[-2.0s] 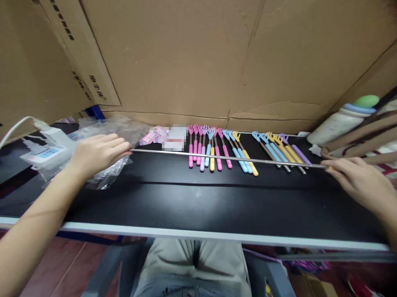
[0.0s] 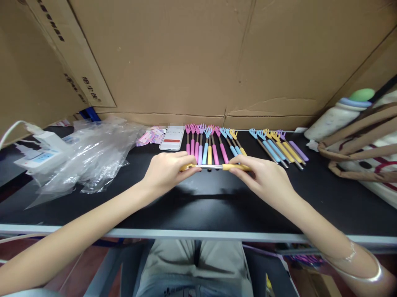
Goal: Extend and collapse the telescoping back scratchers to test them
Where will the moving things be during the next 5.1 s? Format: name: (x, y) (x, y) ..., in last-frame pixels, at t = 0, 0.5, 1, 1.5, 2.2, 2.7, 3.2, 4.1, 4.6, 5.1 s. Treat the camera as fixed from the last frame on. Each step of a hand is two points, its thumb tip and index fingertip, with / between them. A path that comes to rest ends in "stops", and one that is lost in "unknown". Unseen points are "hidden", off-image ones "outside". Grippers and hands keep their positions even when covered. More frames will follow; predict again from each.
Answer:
yellow telescoping back scratcher: (210, 167) (211, 167) (215, 159) (221, 156) (215, 157) (213, 172) (209, 169) (260, 117) (253, 138) (256, 148)
left hand: (199, 166)/(191, 168) (200, 166)/(194, 165) (150, 156)/(143, 157) (120, 149)/(114, 150) (161, 156)/(154, 156) (204, 173)/(192, 174) (199, 167)/(191, 164) (186, 168)/(186, 165) stops
right hand: (229, 168)/(229, 168) (219, 171)/(216, 169) (278, 164)/(277, 162) (325, 162)/(325, 161) (275, 163)/(270, 160) (225, 174)/(226, 174) (220, 176)/(218, 170) (269, 132)/(265, 126) (256, 142)/(256, 138) (257, 148)/(256, 143)

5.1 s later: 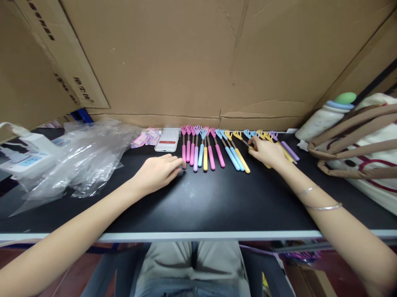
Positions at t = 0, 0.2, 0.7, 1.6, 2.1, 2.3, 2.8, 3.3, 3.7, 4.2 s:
blue telescoping back scratcher: (248, 134) (248, 134) (248, 134) (248, 134) (254, 148) (255, 149) (263, 143) (211, 154) (203, 168) (201, 176)
blue handle grip: hidden hidden hidden hidden hidden hidden (263, 136) (229, 154) (218, 167) (223, 165)
left hand: (180, 168)/(182, 168) (180, 170)/(182, 169) (180, 170)/(182, 170) (179, 172)/(181, 170) (179, 171)/(181, 170) (179, 171)/(180, 169) (179, 169)/(182, 168) (180, 152)/(183, 157) (203, 165)/(199, 163) (194, 177)/(193, 174)
right hand: (251, 148)/(250, 143) (245, 150)/(245, 145) (263, 137)/(262, 137) (257, 145)/(257, 145) (253, 149)/(255, 144) (253, 150)/(254, 142) (260, 139)/(262, 131) (226, 157)/(221, 148) (217, 172)/(208, 164) (221, 169)/(212, 162)

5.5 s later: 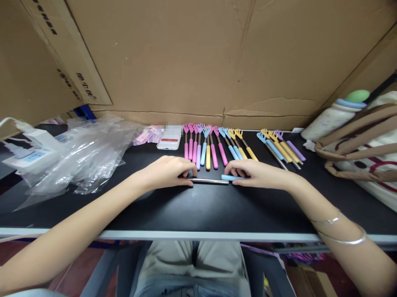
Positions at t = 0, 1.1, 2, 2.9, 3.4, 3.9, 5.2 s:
blue telescoping back scratcher: (194, 180) (195, 166) (195, 167) (198, 167) (198, 166) (197, 162) (199, 159)
blue handle grip: (234, 178) (236, 169) (233, 167) (233, 164) (235, 163) (234, 159) (235, 164)
left hand: (192, 182)/(193, 177) (186, 167)/(188, 165) (188, 169)/(188, 168) (193, 170)/(187, 167) (192, 171)/(187, 169) (194, 164)/(190, 162) (195, 161)/(197, 156)
right hand: (233, 182)/(227, 177) (235, 173)/(228, 170) (231, 169)/(225, 168) (233, 166)/(226, 164) (233, 166)/(227, 162) (232, 162)/(228, 158) (234, 166)/(227, 164)

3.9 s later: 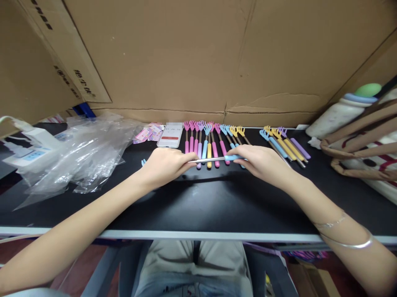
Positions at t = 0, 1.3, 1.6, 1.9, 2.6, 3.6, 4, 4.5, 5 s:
blue telescoping back scratcher: (197, 161) (200, 158) (199, 157) (197, 156) (197, 155) (194, 148) (195, 151) (196, 152) (197, 155)
blue handle grip: (236, 158) (237, 162) (237, 160) (240, 158) (241, 157) (236, 150) (238, 154) (238, 156) (234, 156)
left hand: (194, 162)/(190, 160) (195, 159)/(198, 155) (195, 159)/(197, 154) (196, 159)/(198, 154) (195, 157)/(197, 154) (187, 150)/(190, 144) (191, 153)/(193, 148) (192, 154)/(190, 151) (190, 158)/(190, 157)
right hand: (234, 160)/(229, 157) (236, 165)/(229, 163) (234, 164)/(228, 158) (236, 162)/(229, 156) (236, 163)/(229, 155) (246, 148)/(244, 148) (246, 149)/(242, 154) (241, 156)/(236, 155) (235, 160)/(232, 155)

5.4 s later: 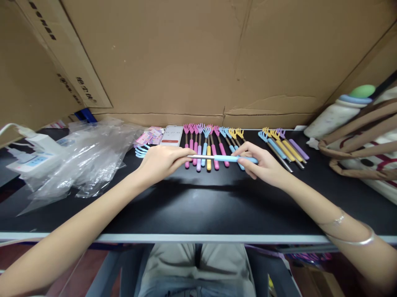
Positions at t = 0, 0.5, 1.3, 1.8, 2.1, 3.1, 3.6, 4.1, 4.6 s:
blue telescoping back scratcher: (197, 156) (198, 160) (199, 164) (201, 166) (202, 166) (193, 173) (198, 169) stops
blue handle grip: (235, 159) (233, 164) (233, 165) (233, 165) (232, 166) (222, 172) (224, 169) (228, 168) (228, 168)
left hand: (190, 157)/(193, 154) (195, 162)/(195, 157) (197, 166)/(193, 164) (196, 168)/(193, 170) (196, 169)/(192, 168) (165, 129)/(166, 124) (201, 171)/(203, 158) (198, 170)/(195, 167) (198, 170)/(198, 166)
right hand: (237, 160)/(236, 159) (237, 159)/(232, 164) (231, 162)/(237, 172) (234, 163)/(239, 168) (230, 165)/(235, 168) (225, 170)/(228, 174) (226, 167)/(229, 170) (228, 168)/(230, 169) (229, 170)/(230, 170)

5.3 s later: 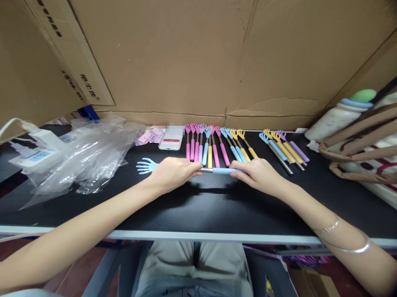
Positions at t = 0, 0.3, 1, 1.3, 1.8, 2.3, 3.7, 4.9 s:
left hand: (200, 172)/(194, 169) (200, 173)/(197, 181) (200, 170)/(198, 166) (199, 168)/(198, 165) (204, 175)/(198, 173) (202, 176)/(198, 175) (202, 174)/(201, 170) (202, 178)/(200, 181)
right hand: (229, 172)/(232, 174) (229, 175)/(232, 171) (228, 174)/(228, 169) (225, 175)/(223, 175) (229, 175)/(228, 185) (229, 177)/(227, 170) stops

